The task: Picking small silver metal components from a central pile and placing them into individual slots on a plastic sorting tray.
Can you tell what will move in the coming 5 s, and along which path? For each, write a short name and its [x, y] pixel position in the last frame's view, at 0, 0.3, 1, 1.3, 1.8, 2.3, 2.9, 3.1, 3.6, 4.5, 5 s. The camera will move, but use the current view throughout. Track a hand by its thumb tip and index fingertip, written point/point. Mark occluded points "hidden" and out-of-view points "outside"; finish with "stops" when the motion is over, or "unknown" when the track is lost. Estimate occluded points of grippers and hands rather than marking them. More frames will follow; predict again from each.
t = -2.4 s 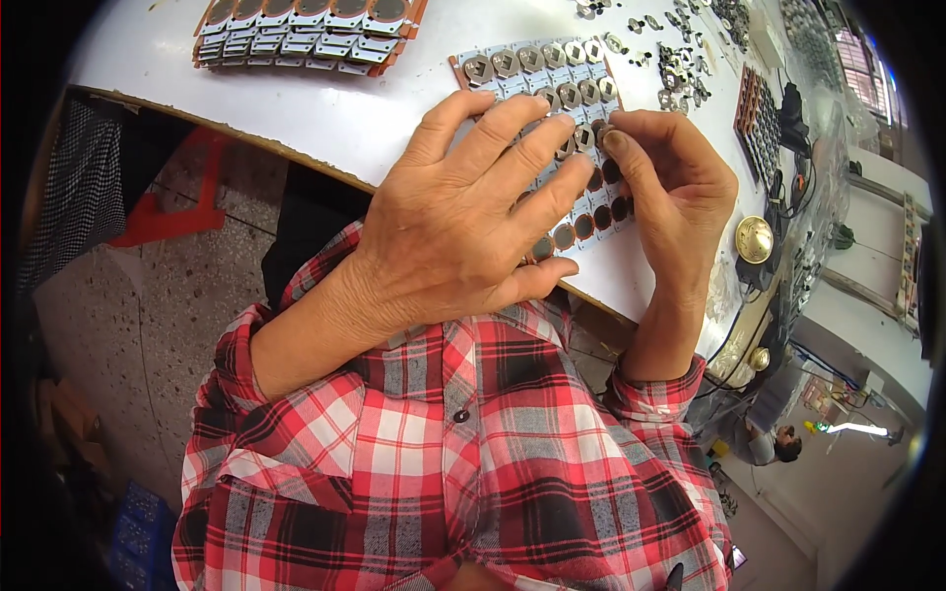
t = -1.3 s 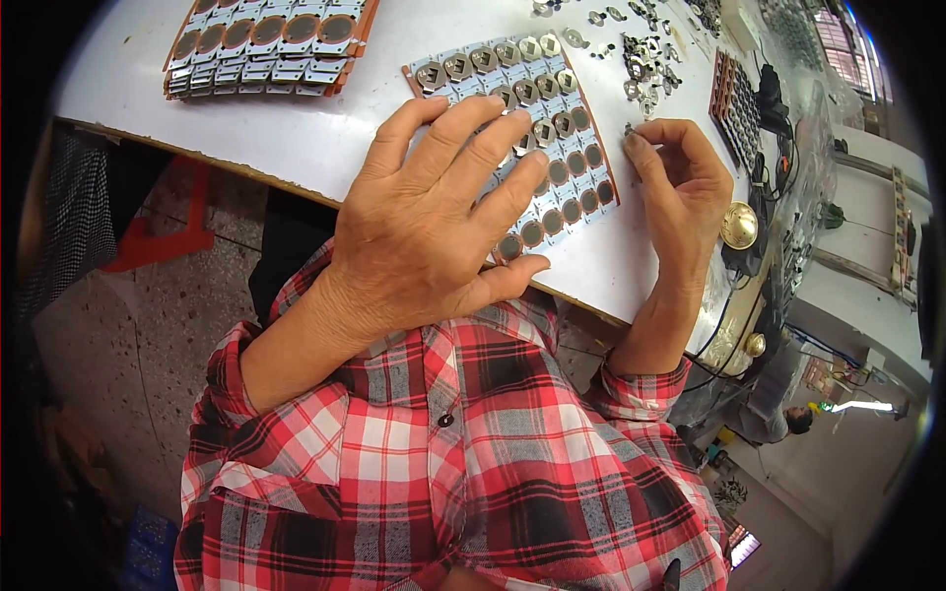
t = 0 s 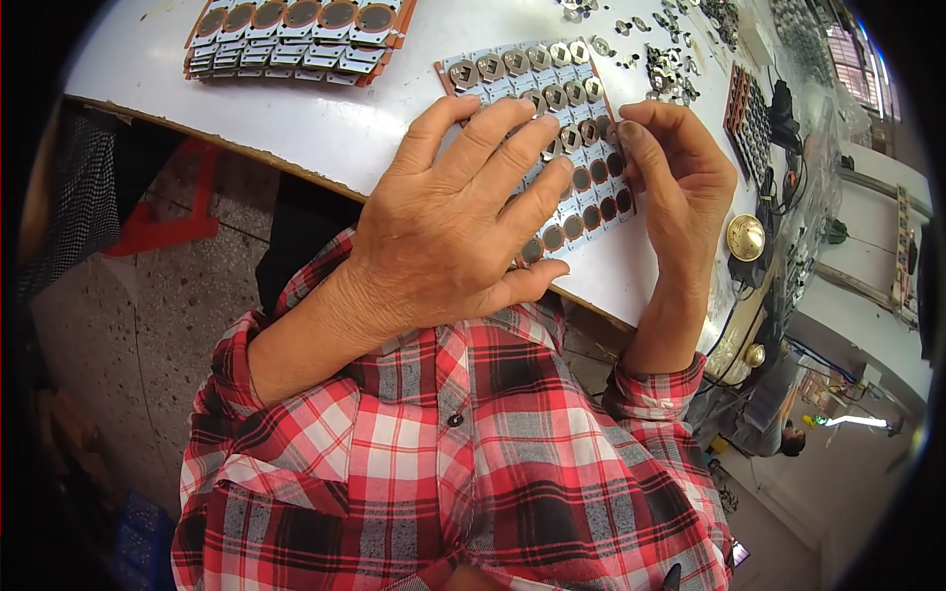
small silver metal component: [615, 129] [607, 127] [605, 120] [605, 120] [600, 118] [605, 105] stops
small silver metal component: hidden hidden hidden hidden hidden hidden [677, 147] [664, 166] [584, 198] [566, 201] [565, 211]
left hand: [547, 262]/[558, 169] [548, 262]/[560, 169] [548, 255]/[561, 165] [547, 252]/[561, 160] [539, 244]/[560, 158] [536, 231]/[559, 145] [485, 159]/[519, 100] [484, 155]/[514, 102] [532, 203]/[566, 169] [540, 213]/[579, 186] [542, 225]/[550, 205]
right hand: [626, 125]/[625, 112] [616, 126]/[614, 112] [617, 35]/[610, 18] [648, 94]/[641, 82] [611, 130]/[606, 102] [685, 147]/[688, 126] [694, 147]/[678, 139] [689, 158]/[663, 146] [602, 189]/[605, 139] [585, 188]/[592, 138] [576, 214]/[583, 167]

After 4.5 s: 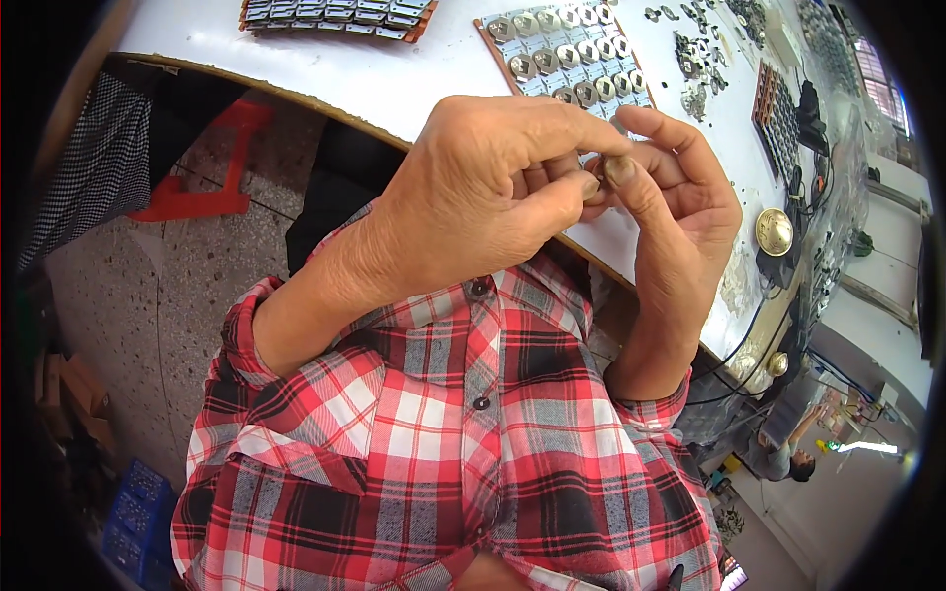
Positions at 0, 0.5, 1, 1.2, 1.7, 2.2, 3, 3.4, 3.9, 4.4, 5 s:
small silver metal component: [599, 168] [596, 177] [587, 149] [564, 152] stops
small silver metal component: hidden hidden hidden hidden hidden hidden hidden hidden [558, 100] [585, 119] [596, 150]
left hand: [573, 179]/[611, 154] [574, 188]/[583, 167] [504, 111]/[531, 91] [517, 111]/[541, 88] [532, 113]/[549, 90] [521, 113]/[553, 98] [522, 117]/[553, 96] [538, 99]/[559, 79] [534, 97]/[550, 71] [570, 119]/[597, 82] [584, 139]/[599, 93]
right hand: [616, 156]/[623, 112] [607, 180]/[615, 137] [607, 147]/[604, 125] [588, 146]/[584, 129] [582, 149]/[583, 136] [585, 146]/[585, 134] [581, 158]/[573, 140] [579, 156]/[574, 135] [584, 151]/[587, 113] [601, 155]/[607, 107] [606, 151]/[619, 101]

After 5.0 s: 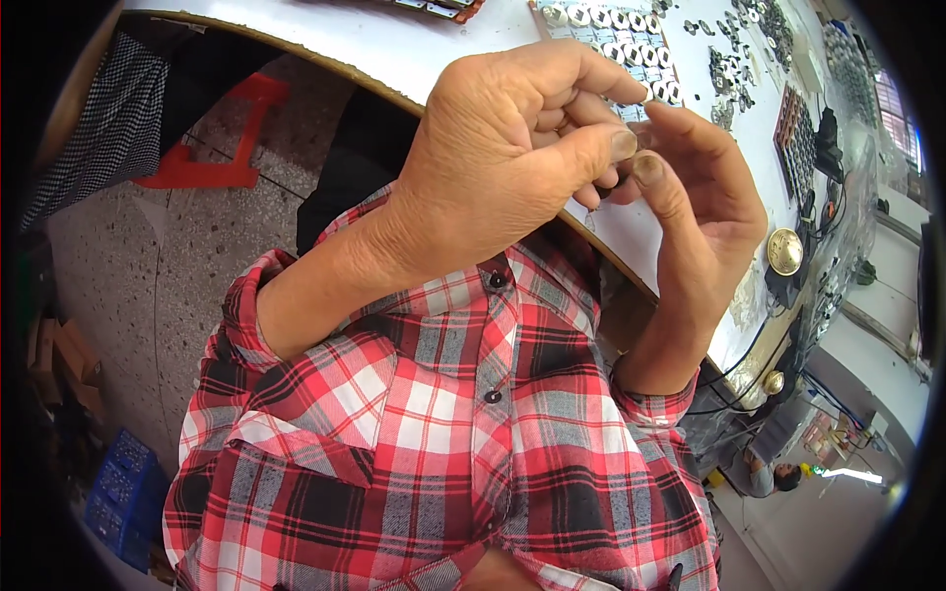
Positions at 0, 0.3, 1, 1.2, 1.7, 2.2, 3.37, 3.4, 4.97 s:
small silver metal component: [633, 152] [646, 131] [629, 134] [626, 142] [618, 147] stops
small silver metal component: hidden hidden hidden hidden hidden hidden [743, 131] [746, 133] [713, 144]
left hand: [622, 140]/[639, 97] [589, 129]/[626, 55] [578, 151]/[628, 51] [576, 158]/[622, 53] [575, 176]/[614, 62] [576, 197]/[610, 74] [574, 198]/[585, 65] [574, 199]/[585, 66] [601, 201]/[590, 67]
right hand: [640, 155]/[656, 106] [643, 151]/[645, 120] [629, 149]/[632, 128] [631, 147]/[639, 137] [626, 150]/[631, 142] [650, 143]/[649, 119] [739, 134]/[735, 132] [743, 134]/[738, 132] [722, 133]/[719, 134]

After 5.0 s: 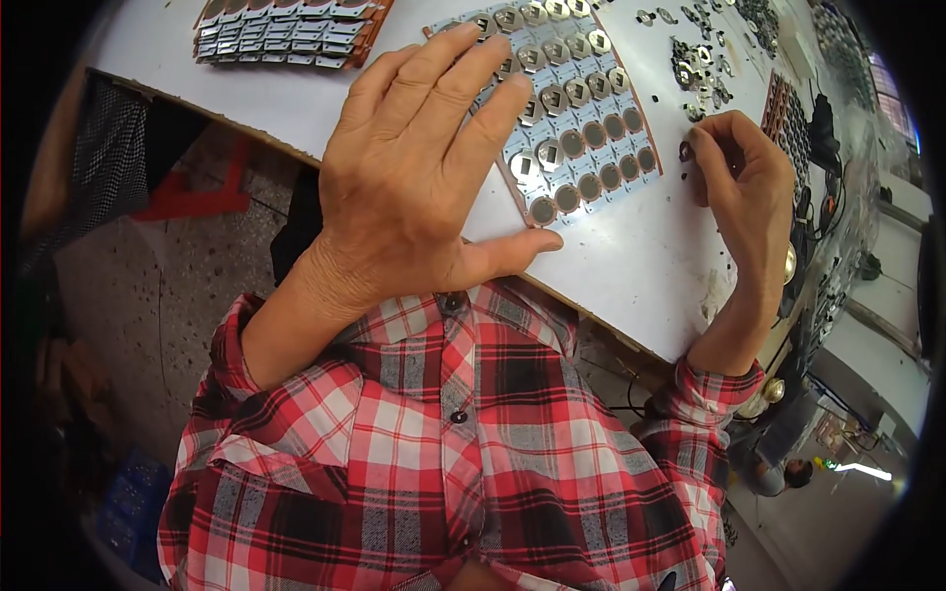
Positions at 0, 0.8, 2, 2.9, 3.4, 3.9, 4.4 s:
small silver metal component: [686, 149] [681, 150] [576, 162] [574, 155] stops
small silver metal component: hidden hidden hidden [729, 149] [711, 153] [682, 110] [650, 119]
left hand: [548, 228]/[519, 83] [535, 230]/[521, 85] [541, 241]/[566, 116] [537, 228]/[550, 111] stops
right hand: [698, 135]/[695, 137] [691, 158]/[689, 142] [597, 159]/[588, 153] [729, 140]/[727, 121] [719, 144]/[719, 153] [693, 117]/[686, 97] [668, 123]/[660, 108]

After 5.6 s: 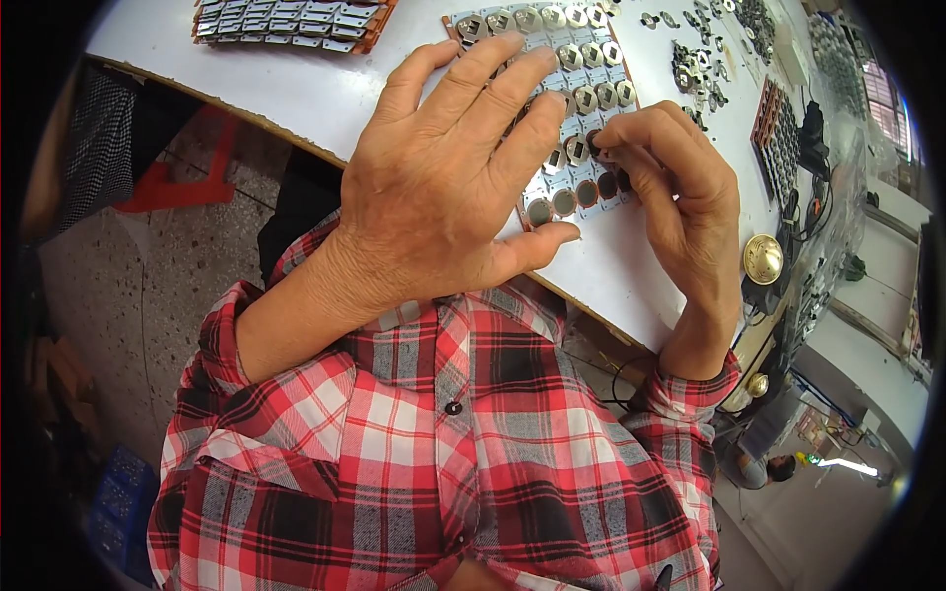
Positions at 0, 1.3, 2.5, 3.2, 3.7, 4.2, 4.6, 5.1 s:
small silver metal component: hidden hidden hidden [702, 130] [677, 136] [644, 136] [628, 130] [629, 131]
right hand: [619, 153]/[606, 143] [611, 154]/[616, 95] [580, 162]/[584, 136] [709, 129]/[705, 137] [689, 141]/[682, 127] [646, 141]/[637, 119] [633, 143]/[631, 113] [641, 139]/[639, 121]

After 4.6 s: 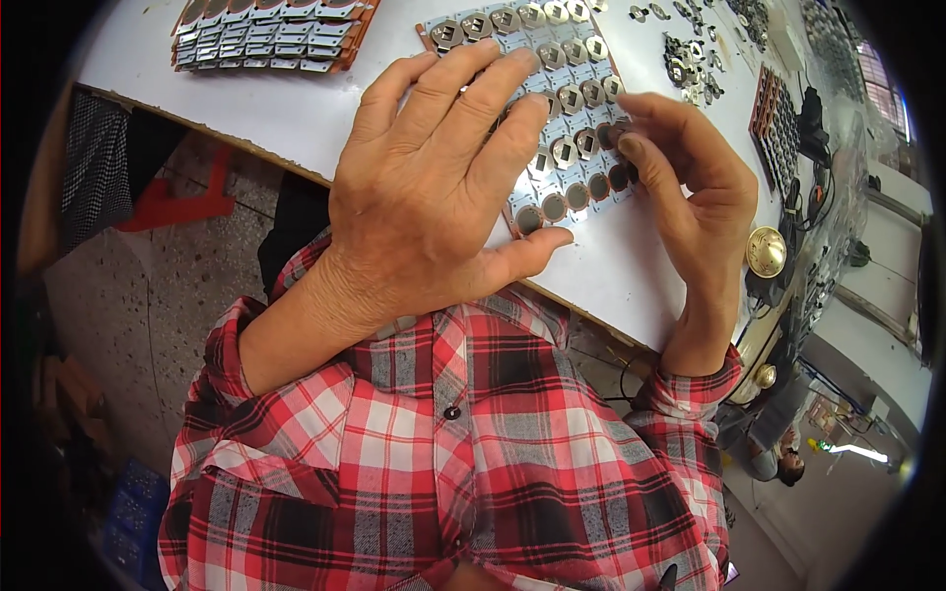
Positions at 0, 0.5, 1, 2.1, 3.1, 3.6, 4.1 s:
small silver metal component: hidden hidden hidden [659, 116] [644, 127] [629, 131] [624, 131]
left hand: [528, 222]/[542, 102] [531, 224]/[543, 104] [541, 228]/[571, 125] [537, 224]/[561, 127] stops
right hand: [628, 142]/[624, 111] [636, 137]/[633, 119] [616, 141]/[612, 120] [675, 126]/[670, 105] [651, 127]/[638, 107] [639, 131]/[631, 114] [627, 144]/[627, 124]

